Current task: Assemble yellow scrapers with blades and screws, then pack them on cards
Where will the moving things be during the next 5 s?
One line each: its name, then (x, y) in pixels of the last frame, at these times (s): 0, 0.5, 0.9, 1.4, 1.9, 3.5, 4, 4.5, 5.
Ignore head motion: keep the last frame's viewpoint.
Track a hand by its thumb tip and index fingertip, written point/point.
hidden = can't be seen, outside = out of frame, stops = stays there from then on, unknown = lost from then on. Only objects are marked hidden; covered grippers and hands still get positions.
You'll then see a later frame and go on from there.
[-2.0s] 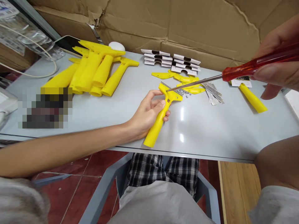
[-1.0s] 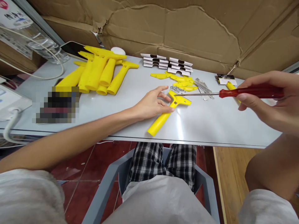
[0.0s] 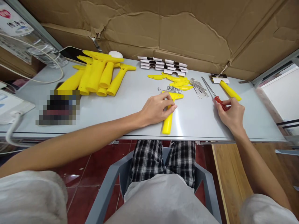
red-handled screwdriver: (216, 98) (210, 98) (209, 97) (211, 98) stops
left hand: (174, 106)/(173, 109) (176, 107)/(175, 108) (176, 105)/(176, 104) (161, 107)/(162, 108) (159, 110)/(159, 99) (161, 106)/(154, 94) unknown
right hand: (217, 104)/(222, 105) (211, 104)/(213, 101) (204, 105)/(209, 98) (182, 112)/(185, 100) (179, 112)/(182, 101) (178, 109)/(183, 96) (182, 106)/(185, 104) (182, 66)/(182, 61) (184, 61)/(183, 62)

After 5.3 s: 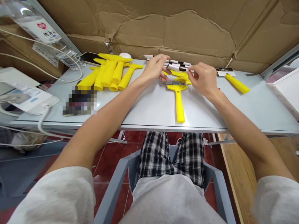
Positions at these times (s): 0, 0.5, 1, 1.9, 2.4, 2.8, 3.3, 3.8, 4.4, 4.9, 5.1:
black and white packaging card: (180, 70) (181, 75) (180, 82) (180, 84) (181, 81) (189, 76) (187, 114) (186, 122) (180, 119) (183, 114) (185, 113)
left hand: (167, 59)/(171, 61) (173, 79)/(175, 68) (171, 91)/(178, 81) (171, 94)/(177, 80) (172, 91)/(175, 75) (182, 80)/(182, 63) (173, 102)/(179, 95) (173, 94)/(179, 92) (172, 92)/(177, 87) (171, 91)/(176, 91) (170, 91)/(175, 91)
right hand: (190, 72)/(188, 72) (184, 88)/(188, 69) (187, 94)/(186, 74) (187, 95)/(185, 77) (186, 95)/(187, 75) (195, 93)/(199, 69) (197, 126)/(196, 101) (196, 131)/(195, 110) (191, 126)/(188, 104) (193, 121)/(192, 102) (195, 121)/(194, 101)

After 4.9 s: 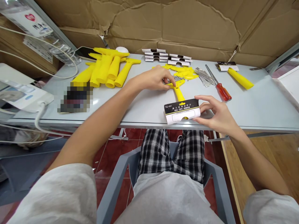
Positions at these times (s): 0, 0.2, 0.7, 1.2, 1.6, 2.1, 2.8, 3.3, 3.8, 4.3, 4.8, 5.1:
yellow scraper: (179, 96) (179, 96) (178, 96) (181, 100) (183, 103) (182, 99) (182, 104) (182, 100) stops
black and white packaging card: (182, 111) (184, 110) (184, 107) (182, 104) (179, 93) (182, 89) (181, 87) (181, 84) stops
left hand: (170, 87)/(176, 87) (169, 87)/(174, 87) (169, 88)/(175, 88) (170, 90)/(176, 86) (177, 83)/(180, 83) (177, 97)/(187, 96) (174, 92)/(183, 93) (174, 89)/(182, 87) (174, 85)/(180, 80) (166, 104)/(162, 93) (168, 106)/(161, 92) (168, 105)/(161, 92)
right hand: (193, 118)/(192, 98) (195, 118)/(193, 97) (195, 116)/(193, 94) (193, 111)/(189, 102) (187, 100)/(185, 92) (182, 103)/(182, 96) (183, 127)/(180, 118) (184, 122)/(179, 110) (193, 102)/(195, 88) (190, 104)/(194, 91) stops

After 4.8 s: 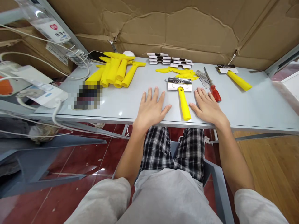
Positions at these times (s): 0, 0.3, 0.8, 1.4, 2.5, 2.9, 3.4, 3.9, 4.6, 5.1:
yellow scraper: (183, 98) (183, 98) (183, 98) (183, 98) (183, 99) (188, 112) (227, 129) (236, 82) (231, 77) (232, 79)
black and white packaging card: (180, 85) (180, 85) (180, 85) (180, 85) (179, 85) (179, 95) (214, 109) (229, 66) stops
right hand: (189, 104)/(194, 91) (189, 104)/(194, 92) (188, 104)/(193, 92) (192, 102)/(194, 92) (178, 95)/(181, 92) (185, 106)/(183, 101) (221, 125)/(214, 114) (231, 76)/(232, 69) (226, 77)/(229, 73) (177, 109)/(181, 96)

